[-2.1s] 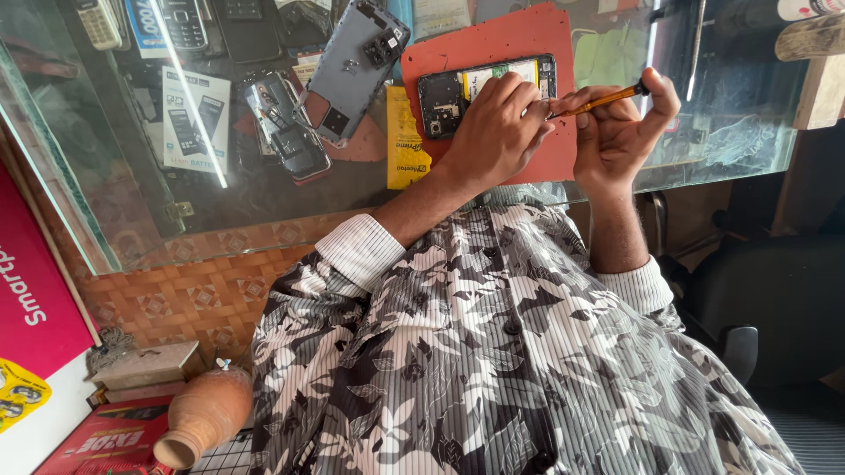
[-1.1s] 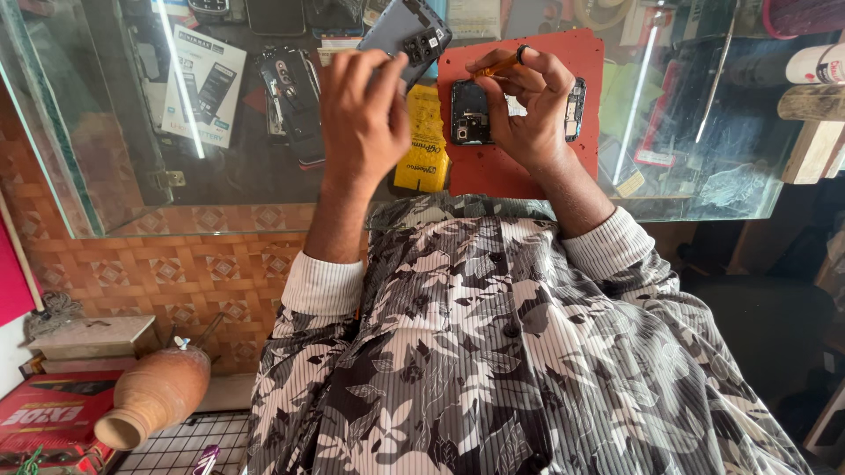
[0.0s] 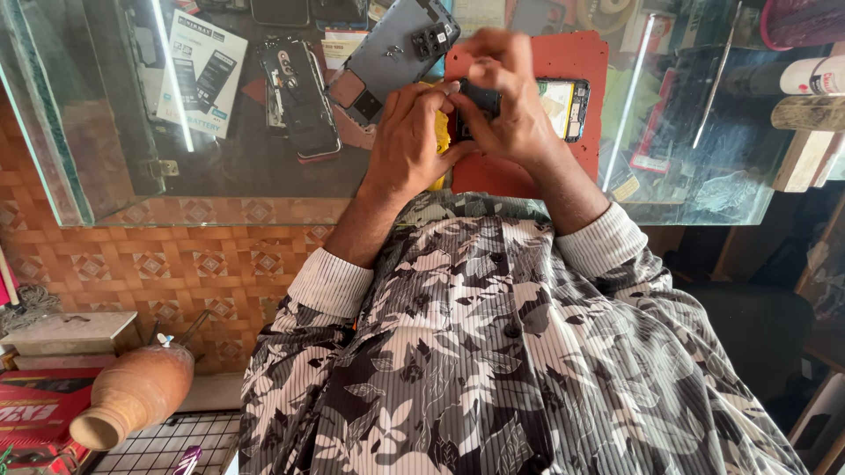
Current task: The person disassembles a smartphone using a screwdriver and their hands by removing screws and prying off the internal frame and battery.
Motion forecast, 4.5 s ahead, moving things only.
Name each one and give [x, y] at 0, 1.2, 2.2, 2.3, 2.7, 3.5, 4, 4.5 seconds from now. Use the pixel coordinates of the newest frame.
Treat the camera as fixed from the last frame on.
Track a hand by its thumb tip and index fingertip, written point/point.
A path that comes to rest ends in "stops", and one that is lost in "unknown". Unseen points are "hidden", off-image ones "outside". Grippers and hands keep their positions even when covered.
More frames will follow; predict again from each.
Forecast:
orange precision screwdriver: hidden [487, 62] [536, 42] [533, 50] [574, 36] [545, 61] [522, 53] [499, 63]
left hand: [475, 149]/[449, 93] [477, 151]/[450, 92] [482, 149]/[452, 92] [477, 134]/[453, 93] [465, 90]/[464, 78] [452, 63]/[450, 55] [453, 76]/[438, 28] [460, 124]/[450, 76]
right hand: [462, 94]/[482, 76] [475, 69]/[497, 32] [506, 49]/outside [506, 59]/outside [548, 33]/outside [519, 65]/[591, 7] [503, 69]/[554, 38] [484, 76]/[521, 49]

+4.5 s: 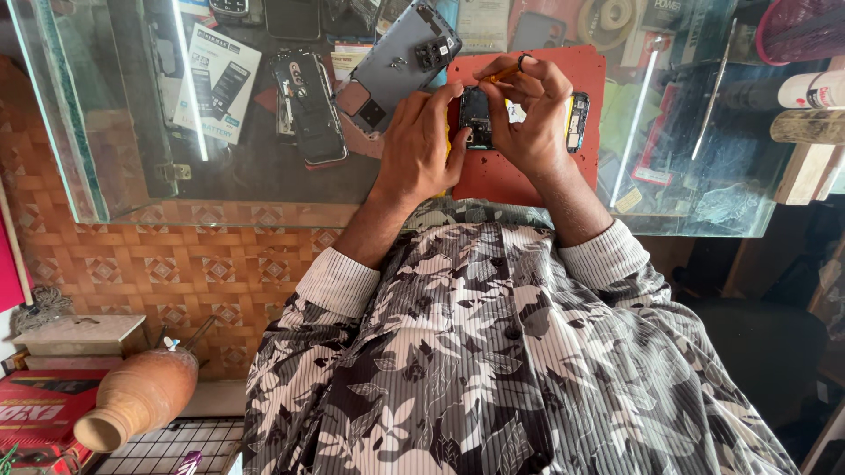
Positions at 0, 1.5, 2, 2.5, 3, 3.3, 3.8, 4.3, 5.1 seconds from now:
orange precision screwdriver: [502, 73] [492, 78] [503, 65] [528, 55] [600, 69] [636, 100] [660, 123] [651, 120] [632, 103]
left hand: [464, 131]/[455, 85] [464, 129]/[453, 82] [465, 130]/[453, 83] [472, 96]/[468, 89] [481, 119]/[472, 111] [468, 118]/[464, 114] [394, 66]/[396, 63] [524, 145]/[512, 90] [532, 155]/[531, 118]
right hand: [488, 85]/[523, 59] [493, 94]/[507, 75] [482, 74]/[521, 35] [507, 72]/[570, 23] [565, 73]/[662, 23] [606, 106]/[698, 76] [635, 121]/[720, 105] [626, 116]/[700, 107] [604, 108]/[662, 102]

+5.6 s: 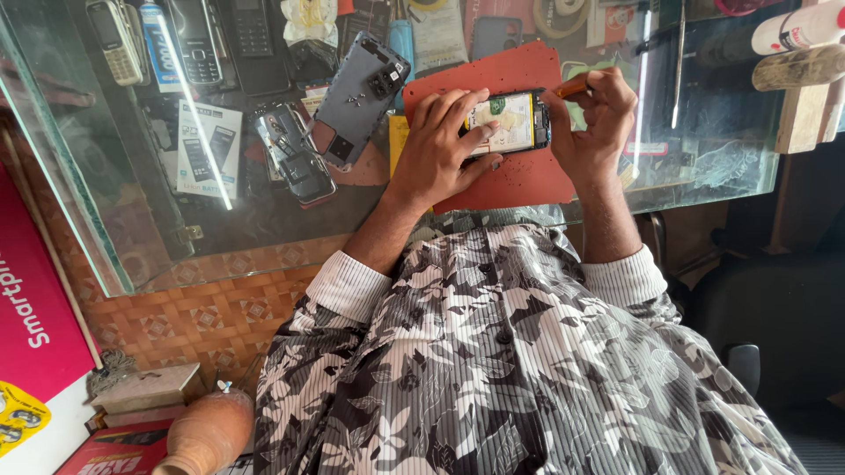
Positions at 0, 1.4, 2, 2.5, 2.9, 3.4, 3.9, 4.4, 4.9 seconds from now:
orange precision screwdriver: [570, 90] [563, 91] [578, 80] [601, 81] [592, 97] [576, 103] [571, 92] [562, 98] [559, 97]
left hand: [500, 159]/[491, 125] [499, 162]/[492, 130] [507, 139]/[490, 124] [526, 108]/[515, 103] [367, 89]/[366, 79] [361, 97]/[356, 72] [525, 159]/[514, 111] [521, 154]/[525, 116] [524, 150]/[534, 110]
right hand: [550, 85]/[596, 62] [561, 104]/[583, 78] [562, 90]/[608, 57] [577, 90]/[649, 57] [571, 107]/[623, 79] [558, 107]/[600, 89] [555, 97]/[589, 72] [555, 104]/[589, 77] [548, 109]/[584, 80]

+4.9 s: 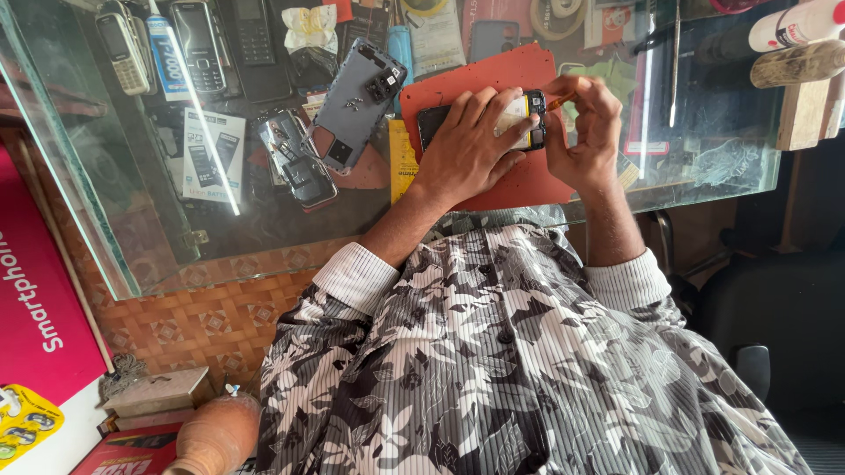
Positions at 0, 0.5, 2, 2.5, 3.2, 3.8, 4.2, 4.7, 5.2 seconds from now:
orange precision screwdriver: [558, 100] [573, 93] [579, 94] [577, 95] [582, 92] [560, 107] [580, 112] [550, 128] [560, 119]
left hand: [525, 153]/[534, 113] [522, 153]/[535, 117] [522, 154]/[536, 115] [524, 155]/[538, 116] [523, 156]/[536, 115] [519, 138]/[510, 128] [424, 95]/[417, 91] [355, 93]/[349, 88] [331, 109]/[341, 84]
right hand: [548, 112]/[582, 84] [555, 98]/[593, 66] [563, 103]/[609, 65] [562, 103]/[607, 64] [565, 97]/[614, 57] [544, 118]/[599, 80] [562, 123]/[608, 96] [550, 133]/[562, 125] [541, 123]/[582, 100]

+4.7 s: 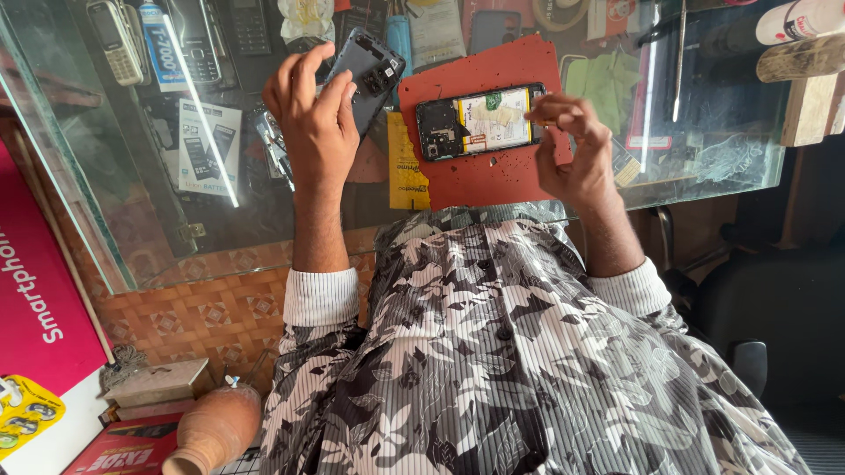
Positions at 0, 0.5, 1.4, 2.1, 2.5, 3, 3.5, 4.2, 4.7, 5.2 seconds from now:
orange precision screwdriver: [552, 121] [562, 112] [561, 112] [572, 106] [610, 100] [625, 101] [595, 109] [577, 109] [585, 108] [585, 102]
left hand: [352, 85]/[347, 79] [329, 101]/[339, 76] [494, 157]/[480, 113] [505, 156]/[485, 121] [527, 118]/[520, 124] [530, 114]/[520, 105] [535, 117]/[523, 106] [528, 120]/[521, 120] [522, 111]/[519, 106] [526, 104]/[520, 103]
right hand: [551, 126]/[564, 118] [542, 116]/[584, 92] [558, 115]/[579, 94] [564, 109]/[594, 80] [589, 97]/[655, 65] [605, 106]/[670, 81] [579, 109]/[633, 73] [554, 112]/[605, 92] [561, 110]/[614, 93] [559, 97]/[614, 70]

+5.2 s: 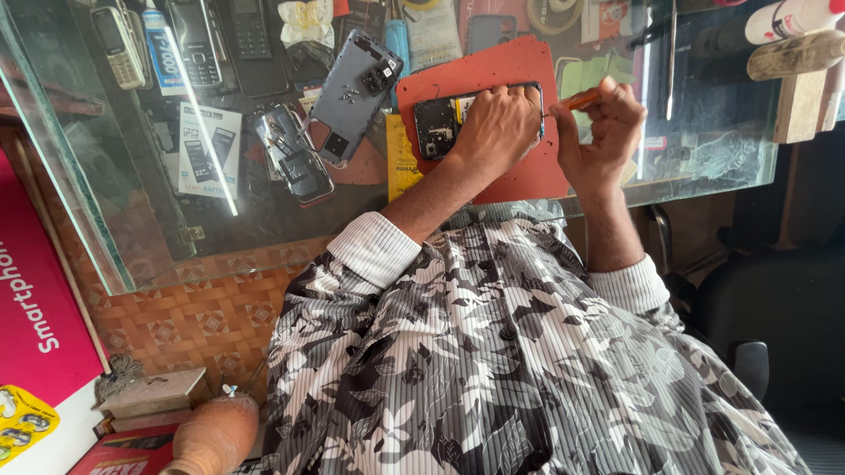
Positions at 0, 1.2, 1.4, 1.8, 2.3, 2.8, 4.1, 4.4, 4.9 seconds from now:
orange precision screwdriver: [580, 102] [566, 109] [577, 102] [572, 107] [562, 109] [579, 99] [590, 101] [578, 109] [576, 107]
left hand: [522, 106]/[516, 104] [519, 100]/[515, 99] [524, 110]/[519, 109] [529, 105]/[526, 101] [521, 112]/[517, 112] [524, 98]/[519, 94] [539, 126]/[529, 121] [514, 131]/[509, 129] [363, 83]/[364, 73]
right hand: [555, 97]/[608, 69] [563, 118]/[592, 93] [559, 104]/[605, 77] [560, 116]/[596, 87] [547, 125]/[597, 89] [560, 106]/[609, 65] [569, 104]/[640, 68] [560, 107]/[633, 75] [559, 109]/[617, 75]

